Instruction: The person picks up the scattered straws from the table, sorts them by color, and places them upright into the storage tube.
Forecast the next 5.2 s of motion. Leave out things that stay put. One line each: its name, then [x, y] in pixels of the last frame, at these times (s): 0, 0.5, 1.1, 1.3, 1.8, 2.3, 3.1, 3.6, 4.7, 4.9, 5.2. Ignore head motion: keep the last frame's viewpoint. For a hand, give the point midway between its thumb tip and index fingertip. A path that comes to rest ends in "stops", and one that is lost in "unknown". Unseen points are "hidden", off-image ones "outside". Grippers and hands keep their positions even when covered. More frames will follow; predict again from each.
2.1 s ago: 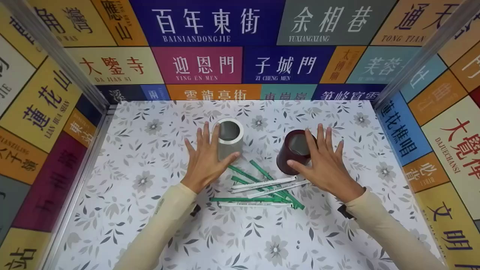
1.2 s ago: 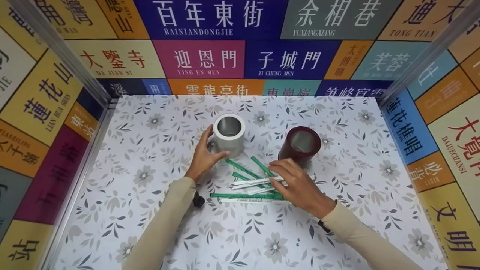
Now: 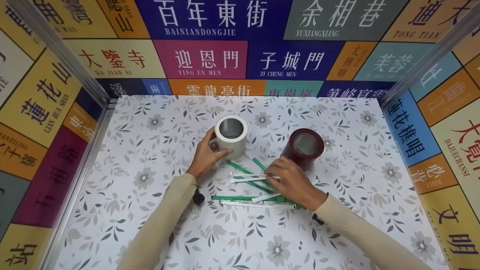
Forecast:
white paper-wrapped straw: [263, 177] [266, 133] [264, 89] [244, 106] [243, 129] [243, 122] stops
white paper-wrapped straw: [257, 180] [257, 180] [257, 180] [257, 180] [257, 180] [257, 180] [265, 179] [266, 168] [251, 112] [247, 115] [243, 128]
right hand: [269, 173] [271, 142] [261, 99] [247, 111] [247, 127] [252, 149] [269, 175] [271, 165] [253, 113] [249, 119] [248, 126]

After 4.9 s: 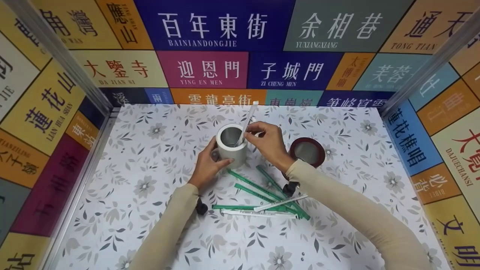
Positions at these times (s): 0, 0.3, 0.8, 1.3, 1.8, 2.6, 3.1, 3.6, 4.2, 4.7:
white paper-wrapped straw: [247, 124] [244, 137] [246, 137] [246, 137] [246, 137] [246, 137] [246, 137] [246, 137] hidden hidden
white paper-wrapped straw: [283, 202] [283, 202] [283, 202] [283, 202] [282, 203] [270, 188] [260, 162] [256, 130] [248, 121] [245, 136]
right hand: [249, 128] [249, 135] [257, 151] [271, 184] [286, 196] [277, 185] [267, 163] [261, 128] [252, 121] [254, 129]

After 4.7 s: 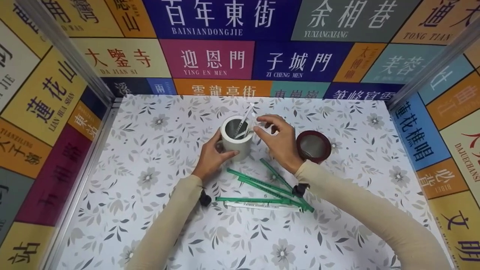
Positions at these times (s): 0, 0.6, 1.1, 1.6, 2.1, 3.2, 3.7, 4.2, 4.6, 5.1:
white paper-wrapped straw: [262, 205] [262, 205] [262, 205] [263, 205] [263, 210] [253, 112] [249, 111] [232, 118] stops
right hand: [260, 122] [267, 175] [270, 198] [271, 204] [272, 205] [255, 119] [252, 115] [265, 122] [302, 122] [329, 139]

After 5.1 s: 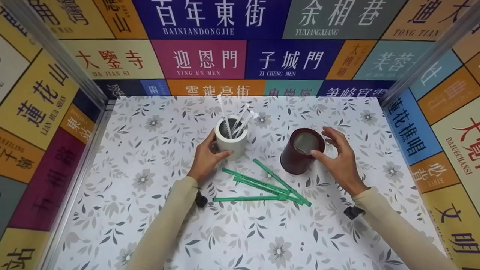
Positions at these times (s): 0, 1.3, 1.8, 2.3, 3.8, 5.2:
green wrapped straw: [251, 198] [251, 198] [251, 198] [252, 198] [297, 115] [308, 130]
left hand: [230, 135] [221, 149] [251, 194] [256, 196] [302, 118] [276, 171]
right hand: [322, 136] [312, 152] stops

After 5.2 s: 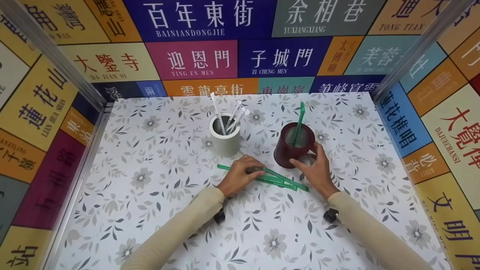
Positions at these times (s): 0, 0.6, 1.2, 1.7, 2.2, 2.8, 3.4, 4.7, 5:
green wrapped straw: [266, 181] [265, 181] [266, 180] [268, 173] [277, 148] [288, 110] [302, 118] [302, 125] [302, 125]
left hand: [269, 166] [263, 175] [261, 176] [260, 173] [266, 158] [289, 121] [303, 126] [257, 164] [255, 167]

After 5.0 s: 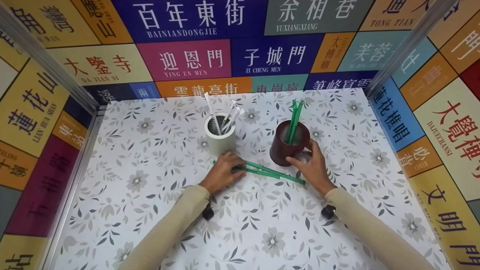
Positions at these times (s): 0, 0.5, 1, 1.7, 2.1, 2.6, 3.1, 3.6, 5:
green wrapped straw: [247, 170] [248, 172] [253, 172] [281, 134] [293, 115] [297, 111] [298, 109] [295, 120] [295, 120]
left hand: [251, 166] [249, 169] [249, 170] [277, 140] [293, 121] [298, 115] [297, 118] [291, 128] [265, 165]

